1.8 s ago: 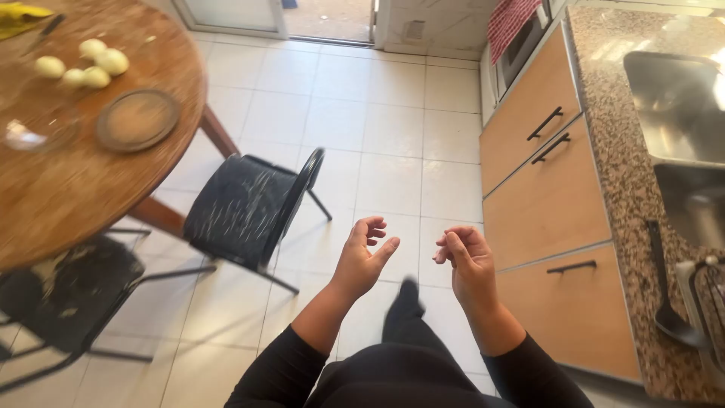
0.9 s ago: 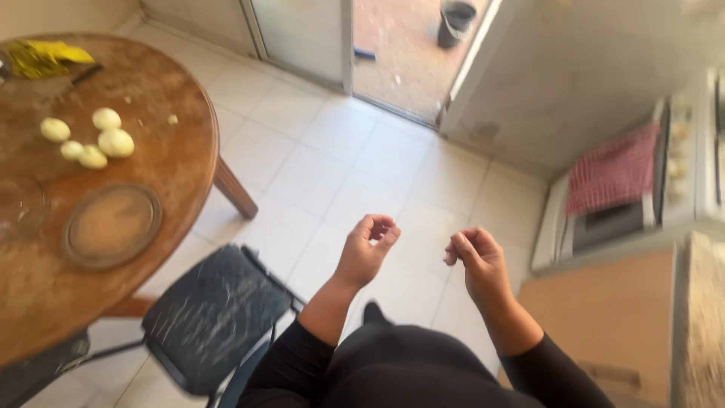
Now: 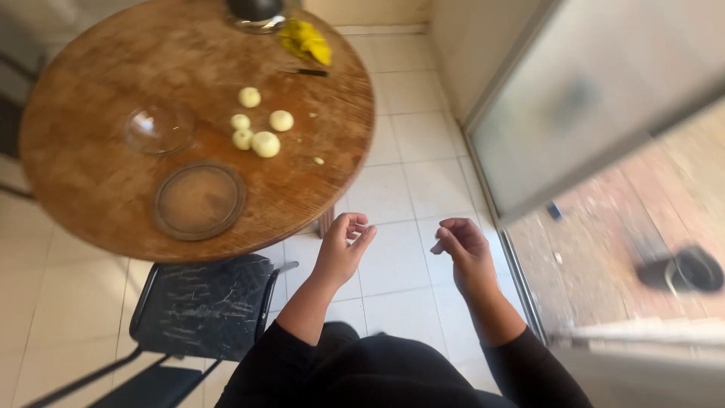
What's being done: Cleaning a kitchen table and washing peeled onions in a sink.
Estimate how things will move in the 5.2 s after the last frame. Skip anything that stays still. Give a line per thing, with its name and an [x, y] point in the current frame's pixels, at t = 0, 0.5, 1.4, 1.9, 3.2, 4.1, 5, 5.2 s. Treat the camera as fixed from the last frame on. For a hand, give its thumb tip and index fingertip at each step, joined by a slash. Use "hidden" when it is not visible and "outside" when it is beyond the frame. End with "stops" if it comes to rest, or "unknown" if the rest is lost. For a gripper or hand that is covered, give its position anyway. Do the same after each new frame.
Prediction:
large peeled onion: [265, 144] [265, 144] [273, 138] [304, 100] outside outside outside outside
left hand: [375, 231]/[366, 223] [314, 173]/[285, 160] [288, 133]/[259, 129] [322, 98]/[285, 97] outside outside outside outside
right hand: [441, 235]/[441, 231] [374, 142]/[371, 145] [315, 84]/[316, 90] [318, 89]/[291, 97] outside outside outside outside

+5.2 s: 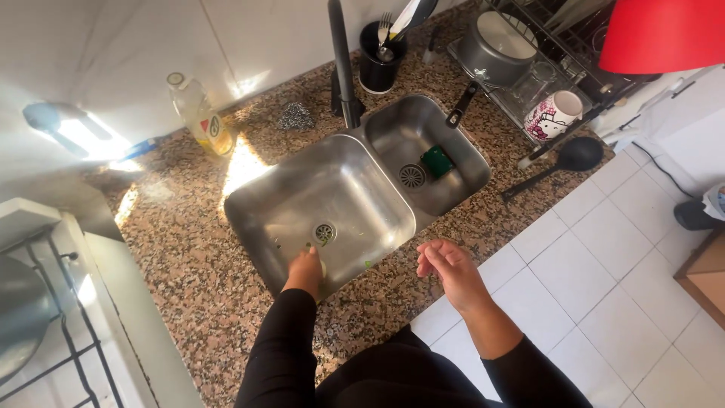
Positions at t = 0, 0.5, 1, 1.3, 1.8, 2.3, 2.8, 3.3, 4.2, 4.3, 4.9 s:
left hand: [320, 275]/[313, 252] [378, 239]/[367, 227] [471, 295]/[449, 301] outside outside outside outside outside outside outside outside
right hand: [429, 249]/[421, 253] [441, 259]/[432, 263] [547, 340]/[531, 339] outside outside outside outside outside outside outside outside

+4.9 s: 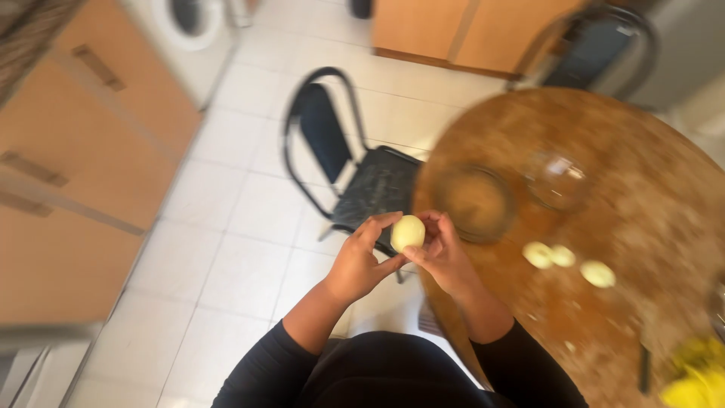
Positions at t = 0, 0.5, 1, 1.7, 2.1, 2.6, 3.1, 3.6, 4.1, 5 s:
medium peeled onion: [408, 233] [140, 245] outside outside outside outside outside outside hidden hidden
left hand: [408, 260]/[398, 215] [165, 264]/[126, 234] [15, 252]/outside outside outside outside outside outside outside [244, 233]/[229, 227]
right hand: [409, 248]/[417, 218] [176, 246]/[173, 223] [19, 236]/[15, 222] outside outside outside outside outside outside/[1, 77] [260, 309]/[261, 306]

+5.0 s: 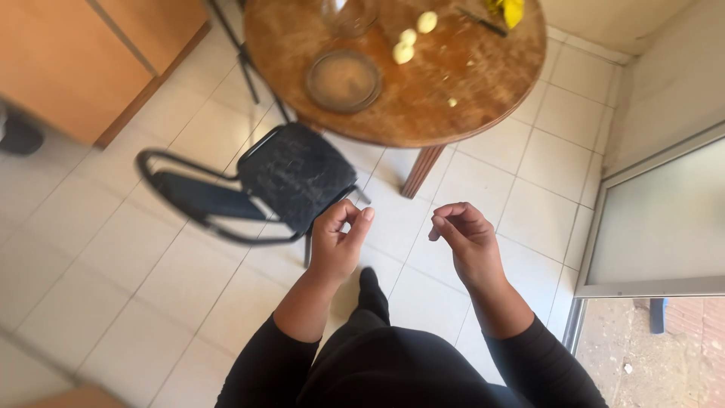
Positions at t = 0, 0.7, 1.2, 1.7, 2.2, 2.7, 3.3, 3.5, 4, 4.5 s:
peeled onion with dark spot: [402, 53] [402, 53] [401, 48] [408, 41] [391, 57] [327, 286] outside outside outside outside
left hand: [372, 210]/[357, 230] [420, 64]/[412, 68] [418, 52]/[393, 34] [423, 37]/[399, 28] [417, 45]/[387, 26] [370, 282]/[330, 310] outside outside outside outside
right hand: [438, 218]/[436, 216] [475, 54]/[473, 53] [475, 13]/[473, 17] [454, 13]/[451, 19] [405, 46]/[384, 48] [341, 271]/[315, 280] outside outside outside outside

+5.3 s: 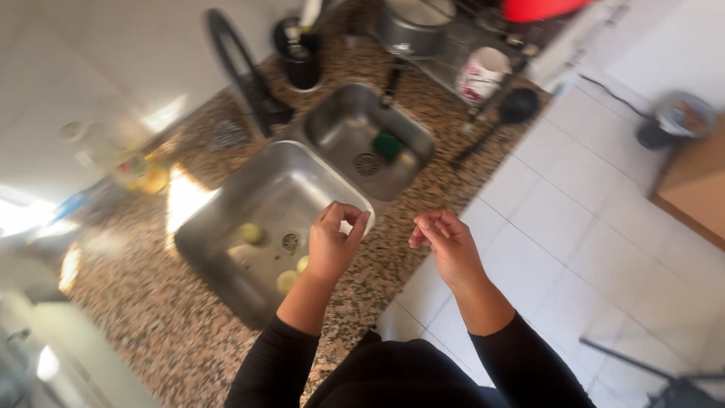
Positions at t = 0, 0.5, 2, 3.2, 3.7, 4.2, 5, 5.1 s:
left hand: [365, 218]/[356, 217] [565, 337]/[543, 336] outside outside outside outside outside outside
right hand: [424, 221]/[418, 223] [607, 352]/[596, 348] outside outside outside outside outside outside

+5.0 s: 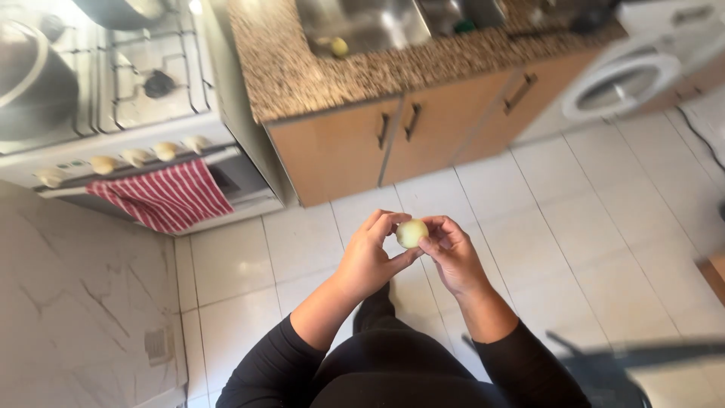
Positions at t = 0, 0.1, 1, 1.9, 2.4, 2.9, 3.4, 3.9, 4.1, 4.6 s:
small peeled onion: [411, 233] [406, 195] [367, 3] [356, 62] [357, 50] [357, 50] hidden hidden hidden hidden
left hand: [419, 256]/[408, 223] [416, 208]/[402, 180] [372, 6]/outside [356, 58]/[356, 48] outside [533, 108]/[526, 105] [598, 393]/[594, 384] outside outside outside
right hand: [424, 240]/[421, 227] [423, 194]/[416, 188] [429, 4]/[420, 10] outside [452, 10]/[444, 18] [536, 171]/[527, 171] outside outside outside outside

